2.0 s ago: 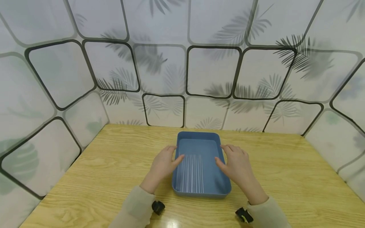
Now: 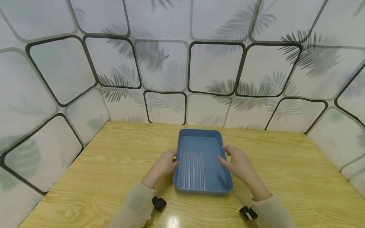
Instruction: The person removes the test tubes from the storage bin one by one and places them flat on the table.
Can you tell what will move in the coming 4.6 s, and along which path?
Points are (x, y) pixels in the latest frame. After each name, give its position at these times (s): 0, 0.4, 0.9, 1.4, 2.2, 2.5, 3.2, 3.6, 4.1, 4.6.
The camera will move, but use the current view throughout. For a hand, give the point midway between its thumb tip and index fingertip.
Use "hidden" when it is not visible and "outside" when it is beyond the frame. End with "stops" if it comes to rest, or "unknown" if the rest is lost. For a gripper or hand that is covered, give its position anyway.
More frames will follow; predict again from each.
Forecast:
right hand: (219, 152) (217, 153) (213, 159) (208, 164) (203, 166) (201, 167) (199, 167) (199, 167) (201, 166) (204, 160)

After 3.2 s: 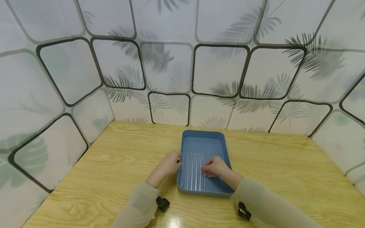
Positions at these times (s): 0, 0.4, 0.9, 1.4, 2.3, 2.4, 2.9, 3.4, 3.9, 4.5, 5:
clear test tube: (202, 172) (202, 172) (205, 172) (208, 169) (230, 164) (231, 164) (235, 162) (236, 162) (236, 164) stops
right hand: (202, 168) (202, 168) (204, 167) (208, 162) (229, 156) (230, 156) (233, 155) (235, 155) (235, 159) stops

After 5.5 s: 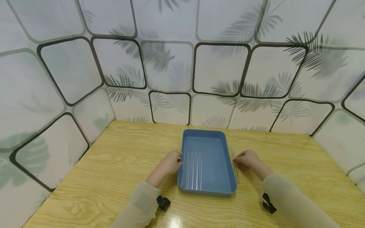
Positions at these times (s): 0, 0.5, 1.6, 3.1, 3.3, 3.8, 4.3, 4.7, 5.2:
right hand: (234, 161) (234, 161) (236, 161) (229, 145) (226, 146) (221, 149) (217, 154) (212, 158) (211, 161)

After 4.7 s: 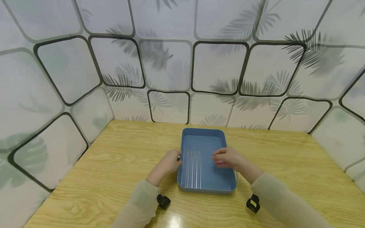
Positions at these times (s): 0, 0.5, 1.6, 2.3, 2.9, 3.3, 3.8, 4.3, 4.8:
right hand: (211, 157) (210, 159) (205, 165) (201, 166) stops

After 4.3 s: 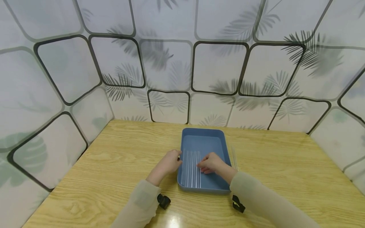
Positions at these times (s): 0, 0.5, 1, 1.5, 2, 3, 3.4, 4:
clear test tube: (198, 169) (201, 169) (202, 168) (206, 165) (215, 163) (236, 162) (239, 163) (241, 164)
right hand: (198, 166) (200, 165) (202, 162) (206, 158) (214, 156) (235, 157) (238, 157) (240, 158)

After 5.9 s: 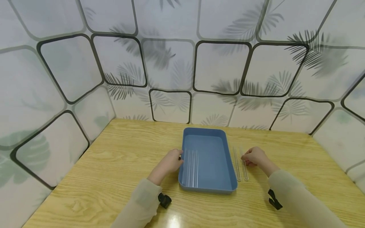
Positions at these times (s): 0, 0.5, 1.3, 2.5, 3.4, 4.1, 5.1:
right hand: (242, 159) (243, 158) (246, 153) (231, 149) (221, 154) (215, 160) (207, 164)

